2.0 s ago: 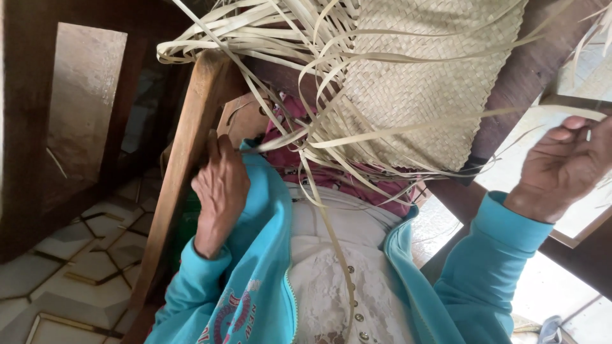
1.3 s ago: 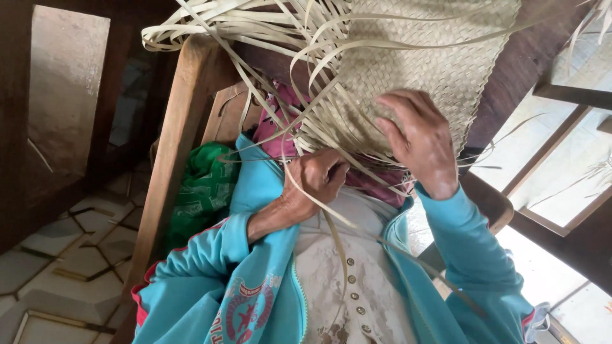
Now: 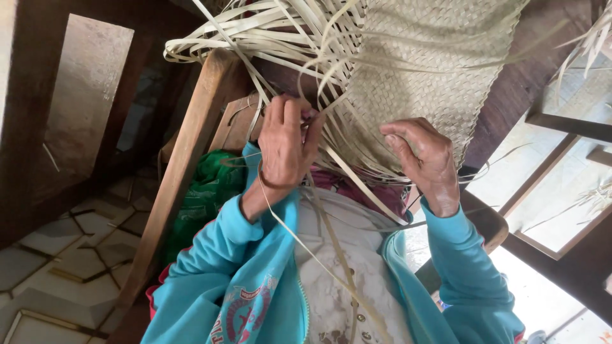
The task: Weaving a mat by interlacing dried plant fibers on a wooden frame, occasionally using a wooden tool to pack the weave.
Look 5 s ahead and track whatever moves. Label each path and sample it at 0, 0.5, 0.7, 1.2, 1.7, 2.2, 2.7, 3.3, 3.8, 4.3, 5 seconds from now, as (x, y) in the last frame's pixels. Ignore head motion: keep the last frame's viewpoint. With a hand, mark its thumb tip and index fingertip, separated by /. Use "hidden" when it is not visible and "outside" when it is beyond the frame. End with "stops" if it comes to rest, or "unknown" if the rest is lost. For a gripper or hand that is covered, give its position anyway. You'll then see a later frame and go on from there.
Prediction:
woven straw mat with loose fiber ends: (416, 81) (412, 81) (409, 81) (410, 79) (413, 81) (411, 76) (416, 74) (419, 75) (416, 72) (408, 65) (413, 74)
left hand: (320, 119)/(309, 114) (316, 118)/(308, 127) (313, 116)/(307, 127) (317, 121)/(311, 127) (312, 119)/(307, 139) (310, 124)/(312, 123) (312, 123)/(320, 118) (317, 119)/(321, 118) (318, 120)/(321, 121) (313, 130)/(317, 127) (322, 118)/(327, 117)
right hand: (388, 135)/(380, 126) (383, 125)/(375, 121) (381, 112)/(373, 104) (339, 139)/(345, 143) (482, 118)/(473, 128) (314, 117)/(305, 100) (319, 138)/(323, 134) (332, 148)/(332, 142) (330, 146)/(332, 144) (327, 111)/(330, 116) (326, 130)/(331, 134)

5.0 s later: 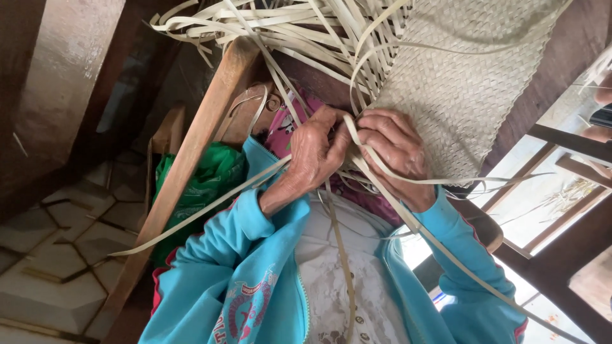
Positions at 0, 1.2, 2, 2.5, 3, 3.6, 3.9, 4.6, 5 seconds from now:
woven straw mat with loose fiber ends: (451, 88) (462, 72) (457, 77) stops
left hand: (346, 123)/(351, 122) (350, 135)/(345, 134) (353, 123)/(352, 122) (356, 126)/(353, 126) (355, 132)/(352, 126) (359, 119)/(362, 120) (362, 123)/(365, 116) (357, 124)/(359, 120) (367, 123)/(360, 113)
right hand: (354, 139)/(358, 142) (378, 111)/(370, 114) (365, 136)/(367, 133) (372, 140)/(374, 136) (374, 123)/(369, 120) (380, 117)/(379, 115) (397, 141)/(391, 133) (387, 113)/(374, 107) (378, 118)/(373, 111)

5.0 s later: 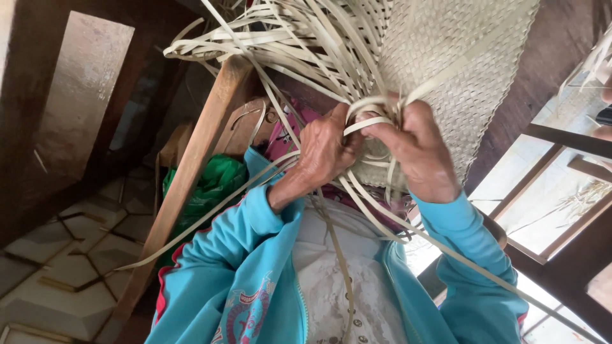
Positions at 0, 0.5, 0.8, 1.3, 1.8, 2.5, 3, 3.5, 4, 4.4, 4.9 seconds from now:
woven straw mat with loose fiber ends: (438, 91) (440, 93) (442, 94) (438, 91) (434, 100) (420, 101) (423, 94) (424, 87) (428, 89) stops
left hand: (356, 134)/(350, 125) (355, 125)/(354, 121) (354, 122)/(356, 119) (352, 125)/(348, 108) (349, 107)/(349, 106) (300, 32)/(300, 32) unknown
right hand: (359, 132)/(354, 124) (363, 109)/(373, 108) (360, 113)/(367, 112) (394, 157)/(439, 113) (376, 137)/(370, 123) (408, 187)/(392, 167) (405, 191)/(401, 165) (360, 98)/(353, 89) (355, 101)/(348, 91) (358, 99)/(361, 98) (408, 62)/(410, 64)

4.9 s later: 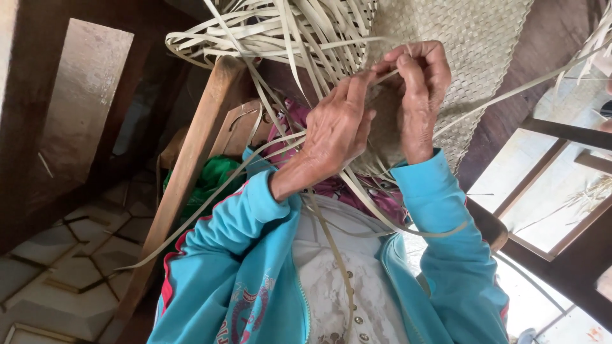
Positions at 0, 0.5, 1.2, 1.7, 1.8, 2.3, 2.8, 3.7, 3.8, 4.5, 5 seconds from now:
left hand: (366, 111)/(368, 72) (362, 121)/(353, 123) (241, 148)/(242, 150) (267, 165)/(228, 129) (289, 157)/(257, 133) (330, 105)/(323, 116) (311, 119)/(305, 124) (308, 124)/(308, 130) (308, 125)/(308, 130) (314, 124)/(320, 122) (321, 127)/(322, 126)
right hand: (398, 56)/(401, 57) (401, 50)/(403, 48) (395, 47)/(396, 47) (395, 49)/(396, 47) (395, 48)/(396, 46) (394, 51)/(396, 48) (394, 47)/(395, 45) (383, 56)/(380, 53) (360, 74)/(355, 71) (325, 140)/(324, 138) (331, 137)/(336, 135)

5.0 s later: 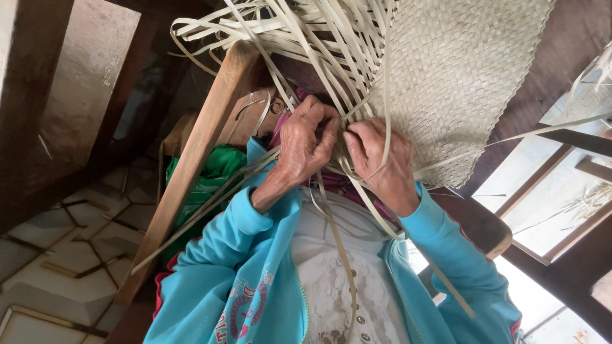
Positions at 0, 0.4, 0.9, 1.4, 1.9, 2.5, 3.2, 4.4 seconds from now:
left hand: (336, 121)/(337, 121) (337, 124)/(339, 120) (338, 128)/(334, 127) (343, 116)/(342, 121) (349, 124)/(347, 124) (348, 130)/(345, 125) (354, 112)/(349, 120) (361, 124)/(355, 119)
right hand: (345, 132)/(350, 130) (346, 124)/(347, 131) (346, 110)/(344, 90) (355, 135)/(355, 133) (364, 136)/(368, 129) (358, 125)/(355, 126) (365, 130)/(367, 124) (364, 112)/(359, 107)

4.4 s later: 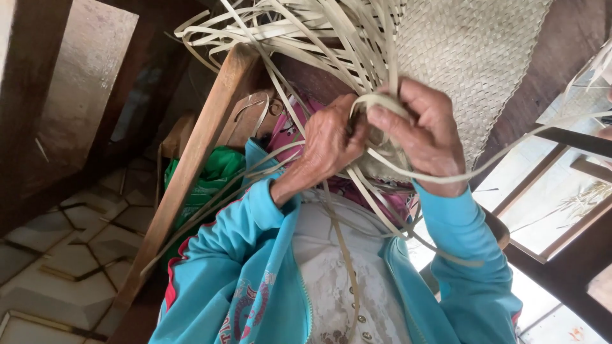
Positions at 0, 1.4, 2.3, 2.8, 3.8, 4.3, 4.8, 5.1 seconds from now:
woven straw mat with loose fiber ends: (443, 88) (445, 88) (446, 86) (446, 86) (442, 96) (441, 93) (437, 91) (446, 107)
left hand: (363, 126)/(357, 121) (362, 124)/(365, 113) (370, 107)/(366, 103) (365, 115)/(364, 100) (350, 88)/(358, 87) (305, 22)/(324, 3) unknown
right hand: (368, 114)/(363, 110) (381, 108)/(377, 104) (374, 109)/(379, 105) (423, 115)/(442, 96) (383, 116)/(381, 142) (391, 132)/(386, 117) (393, 136)/(397, 119) (407, 165)/(441, 125)

